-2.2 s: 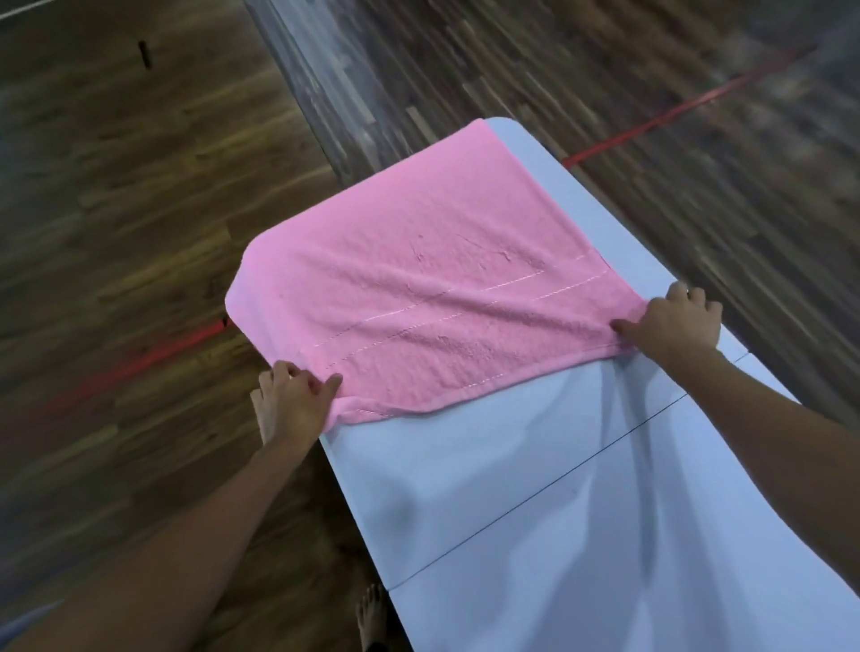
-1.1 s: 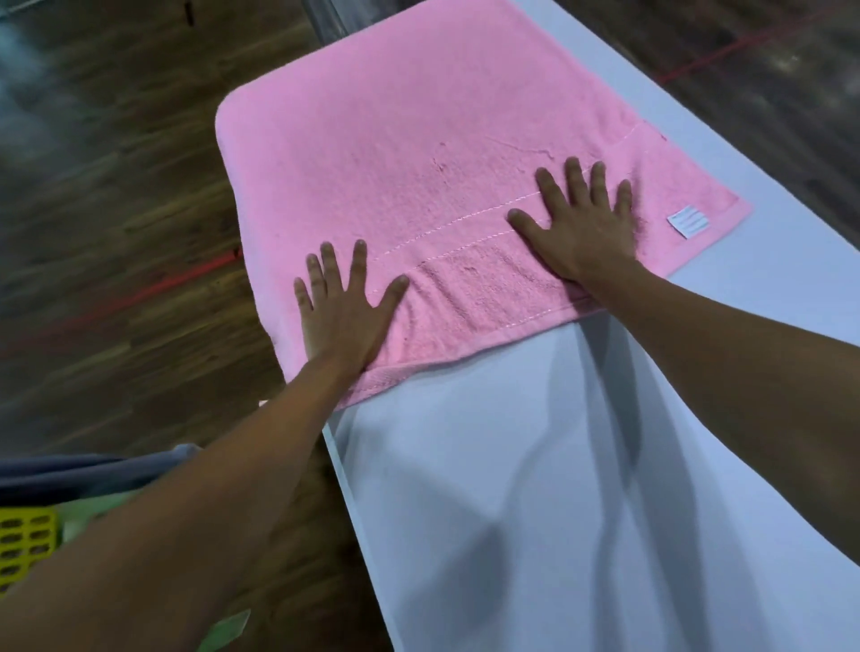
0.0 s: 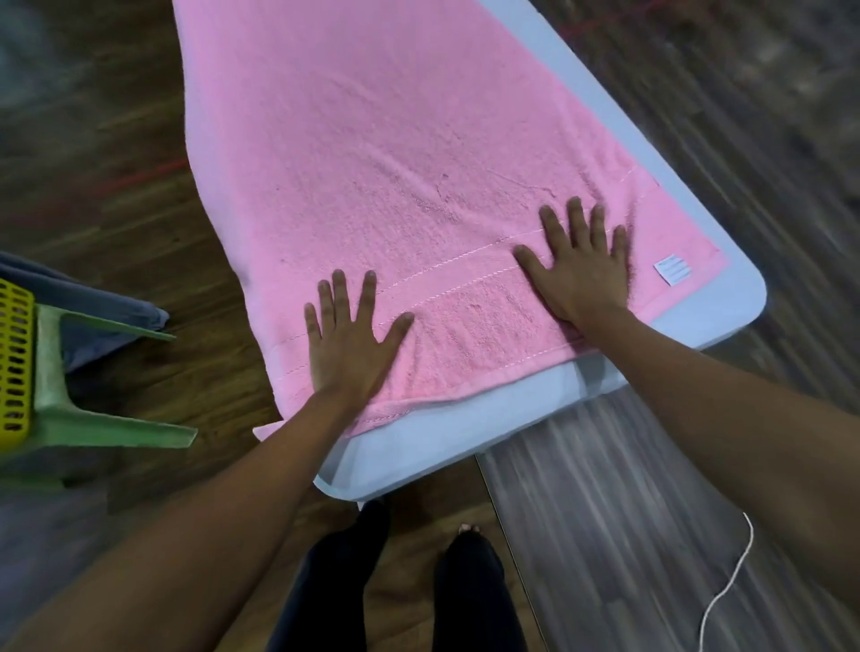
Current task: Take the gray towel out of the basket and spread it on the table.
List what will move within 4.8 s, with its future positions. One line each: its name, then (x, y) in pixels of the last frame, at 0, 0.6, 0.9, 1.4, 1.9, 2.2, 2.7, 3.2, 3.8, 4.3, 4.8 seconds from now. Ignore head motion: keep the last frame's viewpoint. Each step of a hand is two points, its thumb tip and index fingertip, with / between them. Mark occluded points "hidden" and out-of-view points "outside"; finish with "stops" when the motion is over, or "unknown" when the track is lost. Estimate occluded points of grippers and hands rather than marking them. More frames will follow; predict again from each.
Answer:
pink towel: (396, 155) (386, 149) (386, 149) (386, 149) (386, 149) (386, 149) (386, 149) (374, 127) (400, 97) (403, 75) (375, 98)
left hand: (407, 316)/(367, 271) (463, 277)/(460, 271) (737, 192)/(720, 212) outside outside (789, 23)/(783, 30) (703, 178)/(666, 181) (708, 194)/(698, 179) (753, 204)/(741, 196) (637, 52)/(625, 69) (551, 16)/(527, 14)
right hand: (523, 247)/(550, 207) (596, 233)/(593, 228) (799, 232)/(780, 232) outside outside outside (643, 80)/(627, 97) (563, 67)/(551, 88) (625, 70)/(619, 79) (579, 6)/(565, 28) outside

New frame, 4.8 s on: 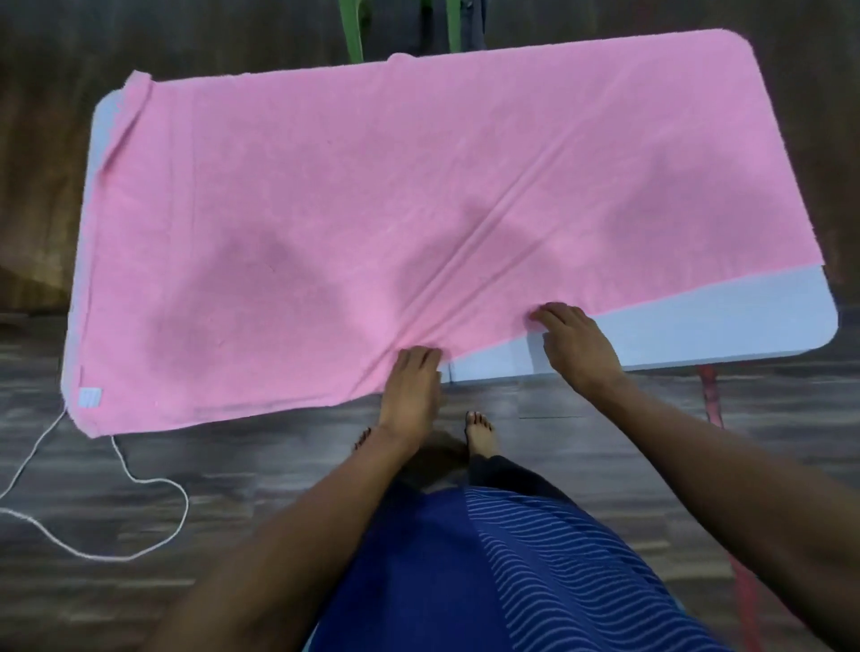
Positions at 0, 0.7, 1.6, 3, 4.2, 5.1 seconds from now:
pink towel: (437, 208) (438, 227) (428, 237) (421, 227) stops
left hand: (427, 386)/(438, 360) (440, 444)/(453, 435) (689, 364)/(689, 334) (588, 360)/(589, 351) outside outside
right hand: (557, 341)/(535, 320) (580, 411)/(569, 406) (798, 323)/(769, 297) (676, 330)/(665, 335) outside (21, 332)/(19, 326)

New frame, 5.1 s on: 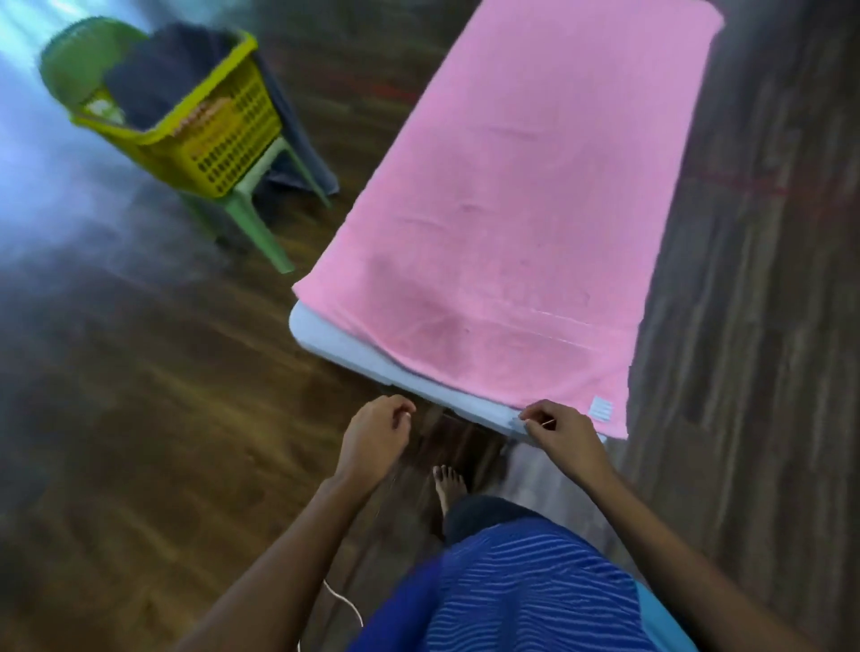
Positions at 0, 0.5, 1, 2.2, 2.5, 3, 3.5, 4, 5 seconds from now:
pink towel: (531, 188) (506, 195) (476, 194) (487, 155) (486, 158) (485, 165) (481, 162) (485, 163) (488, 161)
left hand: (403, 415)/(414, 409) (379, 350)/(398, 331) (311, 331)/(320, 325) (315, 314)/(318, 305) (315, 330)/(327, 317) (318, 327)/(325, 319) (315, 315)/(314, 327) (312, 332)/(324, 317) (314, 312)/(323, 304)
right hand: (526, 423)/(520, 421) (534, 417)/(530, 399) (507, 427)/(511, 419) (574, 421)/(579, 409) (548, 442)/(550, 421) (554, 431)/(555, 417) (550, 421)/(554, 427) (543, 444)/(548, 419) (583, 419)/(583, 404)

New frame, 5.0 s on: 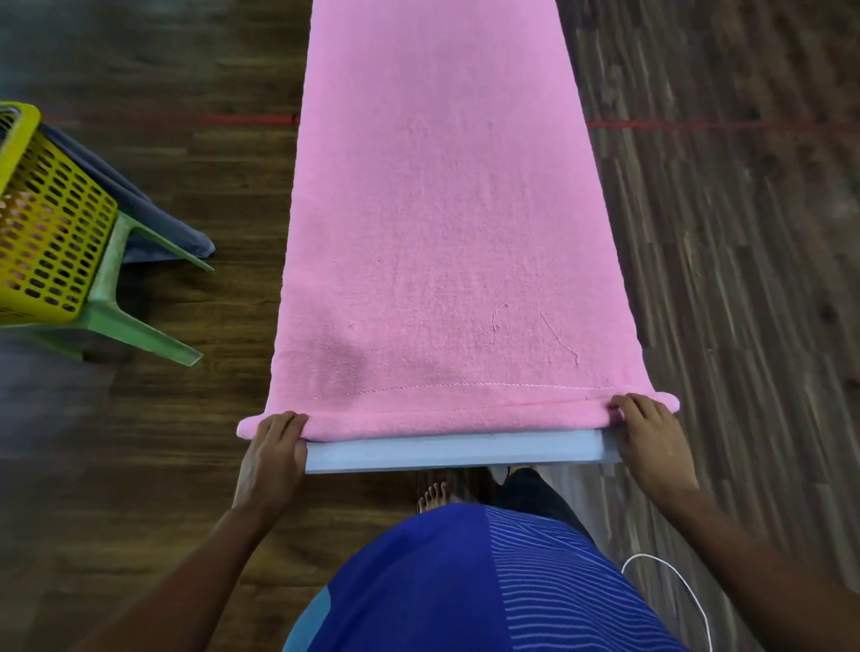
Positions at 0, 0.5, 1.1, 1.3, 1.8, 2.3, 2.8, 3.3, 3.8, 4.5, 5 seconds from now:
left hand: (297, 444)/(299, 424) (291, 413)/(294, 403) (310, 412)/(305, 427) (310, 416)/(315, 403) (320, 407)/(319, 410) (328, 424)/(331, 394) (318, 401)/(322, 386) (335, 397)/(336, 398) (333, 414)/(335, 386) (336, 416)/(342, 383) (327, 381)/(331, 369)
right hand: (628, 428)/(619, 411) (615, 406)/(611, 396) (598, 405)/(597, 409) (595, 407)/(595, 400) (576, 403)/(577, 408) (572, 419)/(566, 389) (573, 378)/(576, 372) (567, 383)/(563, 381) (565, 401)/(556, 380) (562, 410)/(555, 380) (564, 367)/(561, 360)

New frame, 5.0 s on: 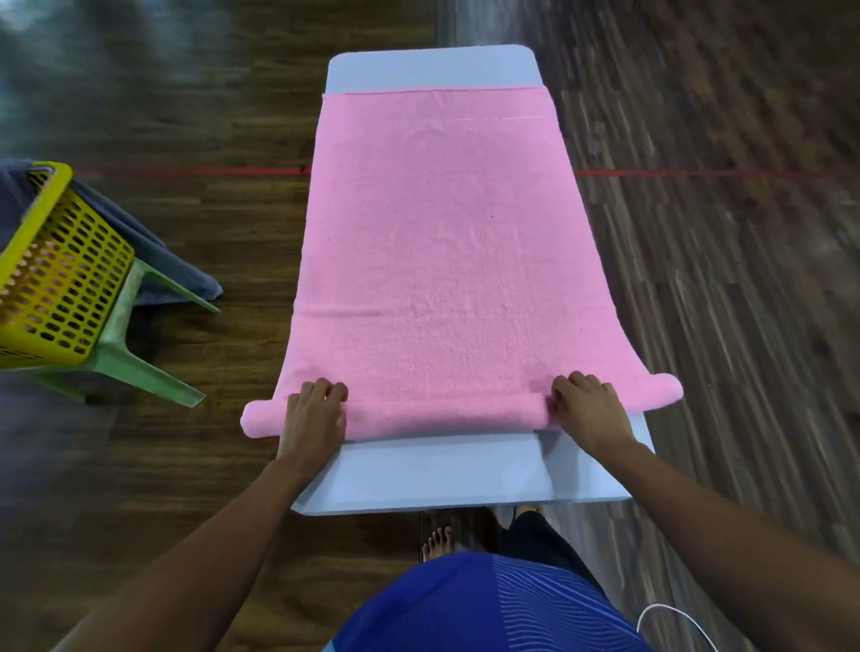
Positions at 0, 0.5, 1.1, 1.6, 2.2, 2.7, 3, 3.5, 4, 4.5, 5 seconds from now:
pink towel: (450, 269) (449, 273) (448, 278) (449, 287) (450, 297) (450, 299) (451, 303) (455, 310) (455, 313) (447, 341) (452, 344)
left hand: (335, 419)/(339, 407) (349, 425)/(346, 425) (338, 439)/(342, 413) (342, 417)/(340, 406) (337, 415)/(337, 399) (350, 421)/(346, 412) (338, 398)/(337, 387) (350, 408)/(345, 410) (352, 436)/(350, 399) (334, 443)/(326, 445) (344, 460)/(343, 417)
right hand: (566, 403)/(563, 395) (557, 409)/(554, 404) (569, 427)/(559, 405) (569, 417)/(567, 404) (566, 396)/(567, 387) (555, 410)/(553, 394) (565, 391)/(566, 385) (551, 401)/(556, 399) (553, 426)/(549, 385) (523, 411)/(516, 398) (537, 445)/(541, 407)

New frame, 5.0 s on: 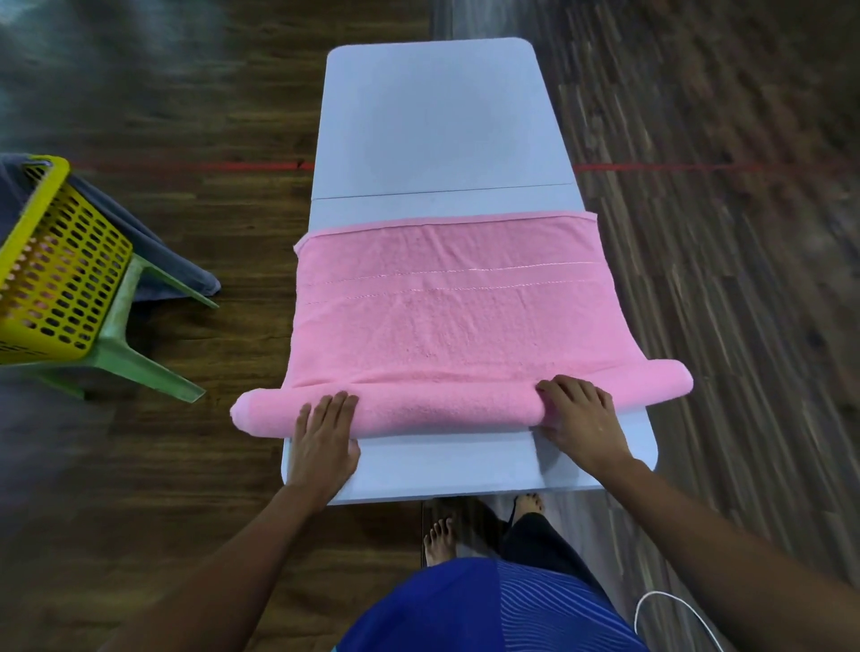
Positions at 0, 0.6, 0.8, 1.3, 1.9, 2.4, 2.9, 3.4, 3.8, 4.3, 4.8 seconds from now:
pink towel: (457, 336) (458, 337) (457, 337) (458, 338) (463, 371) (461, 360) (460, 360) (457, 326) (457, 292) (459, 321) (461, 330)
left hand: (350, 451)/(349, 408) (357, 398)/(346, 382) (351, 428)/(352, 391) (342, 387)/(340, 369) (361, 399)/(345, 411) (373, 407)/(373, 371) (368, 371)/(361, 360) (382, 347)/(370, 320) (362, 305)/(354, 307) (452, 333)/(412, 332) (429, 347)/(445, 351)
right hand: (541, 435)/(545, 398) (542, 385)/(550, 378) (541, 409)/(542, 379) (547, 361)/(553, 350) (545, 405)/(529, 383) (542, 397)/(534, 360) (541, 355)/(550, 341) (530, 337)/(539, 299) (530, 307)/(550, 286) (480, 327)/(508, 322) (432, 333)/(505, 319)

